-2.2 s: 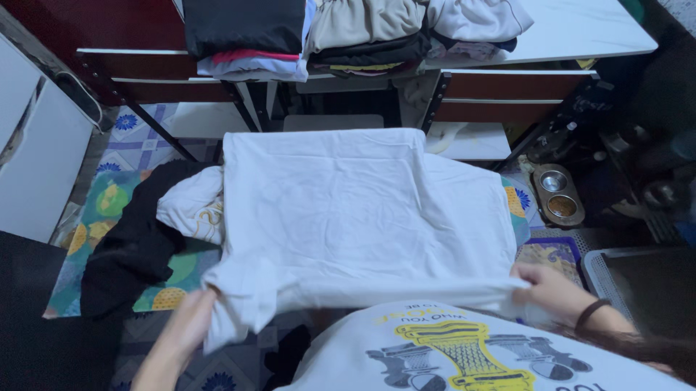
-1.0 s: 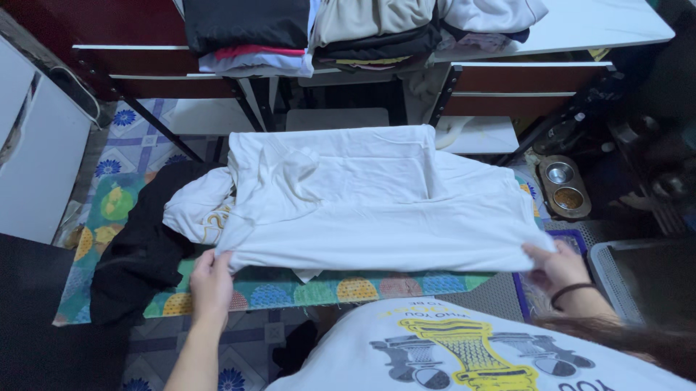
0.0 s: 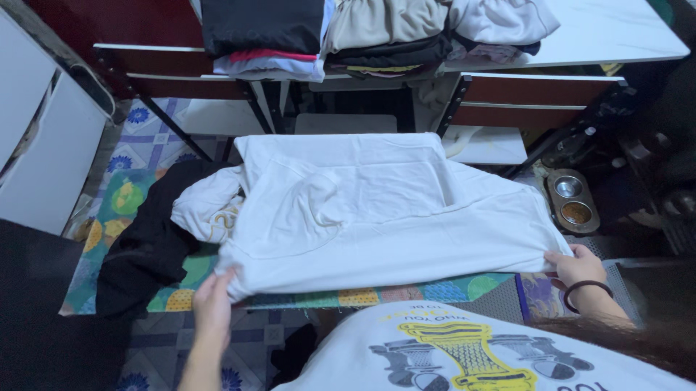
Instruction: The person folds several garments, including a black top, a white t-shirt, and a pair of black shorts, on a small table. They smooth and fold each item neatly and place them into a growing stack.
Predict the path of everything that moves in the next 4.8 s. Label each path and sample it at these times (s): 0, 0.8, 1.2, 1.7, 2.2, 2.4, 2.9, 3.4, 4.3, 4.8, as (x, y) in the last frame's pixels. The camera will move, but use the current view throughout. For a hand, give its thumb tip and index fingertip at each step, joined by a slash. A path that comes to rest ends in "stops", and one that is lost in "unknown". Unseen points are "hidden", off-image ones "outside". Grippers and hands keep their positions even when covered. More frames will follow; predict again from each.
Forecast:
white t-shirt with black face drawing: (375, 214) (371, 210) (368, 209) (362, 211) (366, 222) (371, 217) (379, 215) (378, 227) (376, 231) (372, 220)
left hand: (230, 272)/(235, 267) (258, 189)/(247, 187) (242, 172)/(242, 166) (227, 263)/(237, 262) (277, 224)/(270, 212) (281, 207)/(272, 202) (265, 255)/(226, 258) (232, 311)/(230, 305) (289, 195)/(286, 176) (343, 147)/(372, 130)
right hand: (546, 254)/(556, 251) (309, 195)/(319, 205) (317, 180)/(323, 177) (347, 247)/(331, 247) (489, 222)/(487, 210) (508, 210)/(510, 203) (531, 234)/(569, 243) (530, 269)/(536, 271) (497, 197)/(498, 182) (443, 164)/(436, 149)

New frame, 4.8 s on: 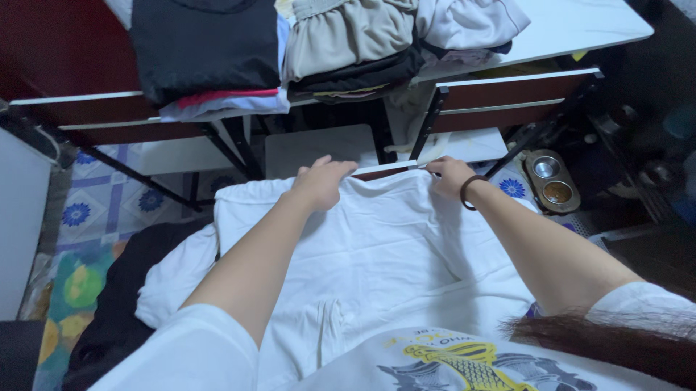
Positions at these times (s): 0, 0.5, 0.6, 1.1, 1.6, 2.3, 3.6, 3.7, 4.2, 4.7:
white t-shirt with black face drawing: (370, 261) (376, 259) (377, 258) (370, 282) (383, 312) (383, 318) (370, 304) (368, 302) (376, 293) (388, 275)
left hand: (327, 189)/(355, 165) (305, 182)/(290, 161) (299, 177)/(278, 165) (209, 195)/(201, 188) (248, 378)/(256, 354) (271, 364)/(254, 338) (247, 314)/(198, 291) (268, 306)/(228, 280) (296, 277)/(284, 262) (292, 242)/(281, 216)
right hand: (434, 185)/(424, 168) (469, 187)/(472, 165) (478, 176)/(485, 152) (557, 174)/(550, 168) (558, 267)/(543, 254) (307, 359)/(295, 336) (495, 248)/(520, 235) (526, 251)/(564, 245) (534, 258)/(550, 269) (541, 219)/(548, 217)

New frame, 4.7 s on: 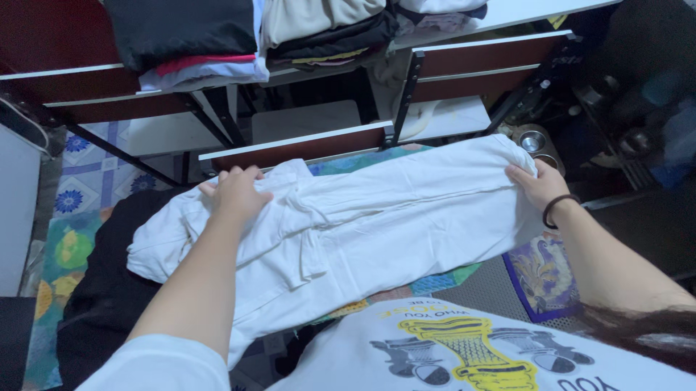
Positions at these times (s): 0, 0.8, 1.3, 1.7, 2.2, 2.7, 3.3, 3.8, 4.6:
white t-shirt with black face drawing: (364, 228) (311, 235) (318, 242) (341, 234) (327, 249) (312, 259) (425, 126) (440, 210) (424, 213)
white Vans t-shirt with gold lettering: (163, 241) (163, 241) (163, 241) (163, 241) (163, 241) (163, 241) (163, 241) (163, 241) (220, 251)
left hand: (272, 198)/(261, 175) (363, 214)/(352, 204) (369, 239)/(333, 190) (388, 266)/(377, 226) (307, 230)/(300, 228) (270, 266)/(245, 261) (271, 255)/(252, 250) (281, 262)/(259, 251) (273, 213)/(271, 212)
right hand: (508, 171)/(516, 171) (393, 284)/(387, 255) (421, 209)/(444, 203) (447, 180)/(460, 166) (346, 250)/(342, 239) (334, 241)/(335, 229) (449, 165)/(431, 122) (431, 273)/(421, 233) (321, 248)/(328, 204)

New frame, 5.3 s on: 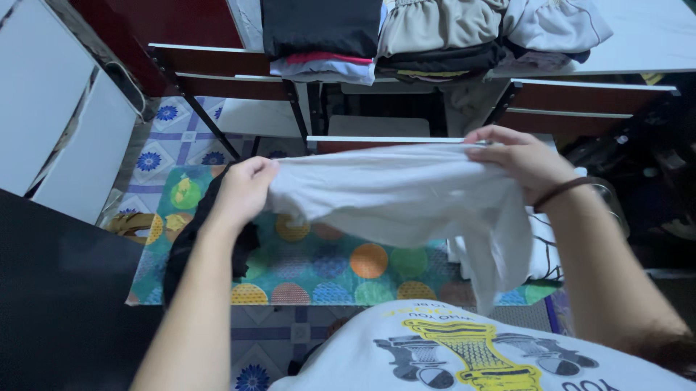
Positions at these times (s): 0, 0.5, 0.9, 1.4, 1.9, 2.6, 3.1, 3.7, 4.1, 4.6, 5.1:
white Vans t-shirt with gold lettering: (397, 195) (363, 237) (365, 239) (378, 229) (366, 237) (376, 220) (368, 240) (383, 253) (385, 253) (391, 254) (399, 263)
left hand: (273, 158)/(278, 169) (321, 212)/(310, 196) (291, 221)/(285, 214) (259, 240)/(261, 221) (250, 186)/(245, 172) (249, 154)/(251, 151) (243, 246)/(231, 229) (268, 291)/(221, 297) (269, 300)/(255, 302) (268, 326)/(262, 329) (237, 322)/(235, 321)
right hand: (475, 154)/(470, 148) (469, 192)/(472, 181) (491, 220)/(493, 215) (578, 193)/(569, 191) (569, 171)/(565, 170) (543, 153)/(540, 146) (532, 226)/(545, 212) (530, 254)/(539, 256) (550, 287)/(545, 292) (514, 301)/(516, 303) (515, 290)/(512, 294)

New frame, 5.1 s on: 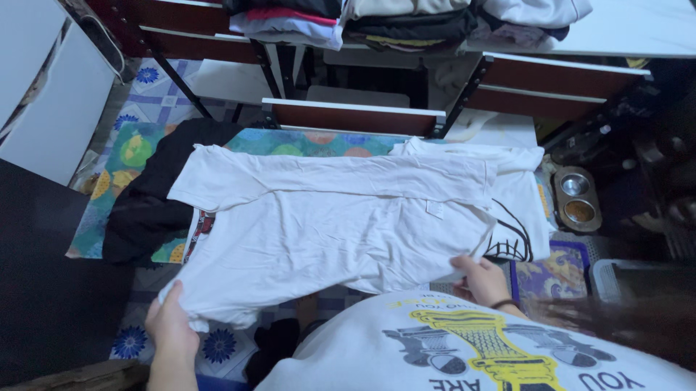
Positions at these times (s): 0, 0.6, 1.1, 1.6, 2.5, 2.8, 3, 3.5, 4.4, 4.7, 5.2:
white Vans t-shirt with gold lettering: (326, 226) (336, 233) (337, 239) (339, 218) (325, 206) (323, 209) (322, 208) (317, 210) (280, 209) (284, 211) (340, 199)
left hand: (177, 283)/(177, 282) (213, 325)/(209, 323) (154, 279)/(161, 279) (190, 200)/(194, 200) (233, 177)/(236, 170) (220, 201)/(228, 197) (212, 216)/(223, 207) (261, 214)/(257, 197) (321, 199)/(312, 175) (326, 213)/(304, 181) (315, 187)/(319, 191)
right hand: (457, 262)/(456, 267) (464, 311)/(462, 303) (518, 272)/(519, 261) (507, 234)/(503, 233) (467, 183)/(463, 179) (483, 203)/(478, 200) (480, 221)/(475, 214) (455, 205)/(477, 210) (373, 204)/(392, 200) (372, 213)/(390, 212) (413, 167)/(419, 164)

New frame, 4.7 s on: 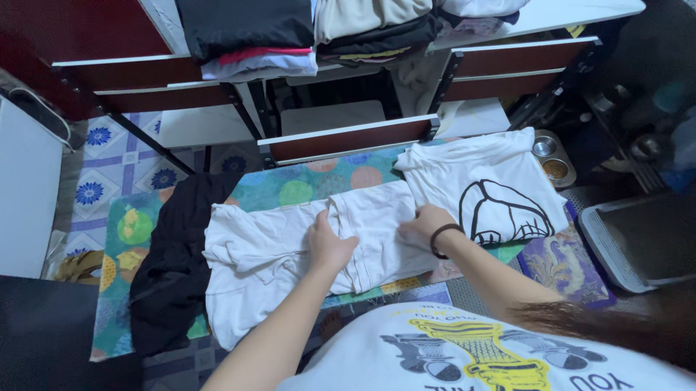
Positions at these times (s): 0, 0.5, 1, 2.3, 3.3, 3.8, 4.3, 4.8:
white Vans t-shirt with gold lettering: (321, 250) (385, 227) (344, 245) (448, 213) (490, 200) stops
black garment: (174, 263) (174, 263) (174, 263) (174, 263) (178, 265) (310, 239) (301, 249) (297, 247)
left hand: (354, 238)/(323, 212) (345, 218)/(346, 219) (301, 229)/(293, 222) (385, 190)/(410, 190) (215, 303)/(200, 292) (351, 273)/(346, 251) (280, 225)/(273, 230) (301, 251)/(275, 248)
right hand: (401, 227)/(415, 222) (441, 177)/(444, 172) (375, 225)/(391, 208) (470, 207)/(462, 200) (416, 208)/(420, 171) (352, 249)/(343, 240) (366, 289)/(361, 286) (329, 249)/(319, 236)

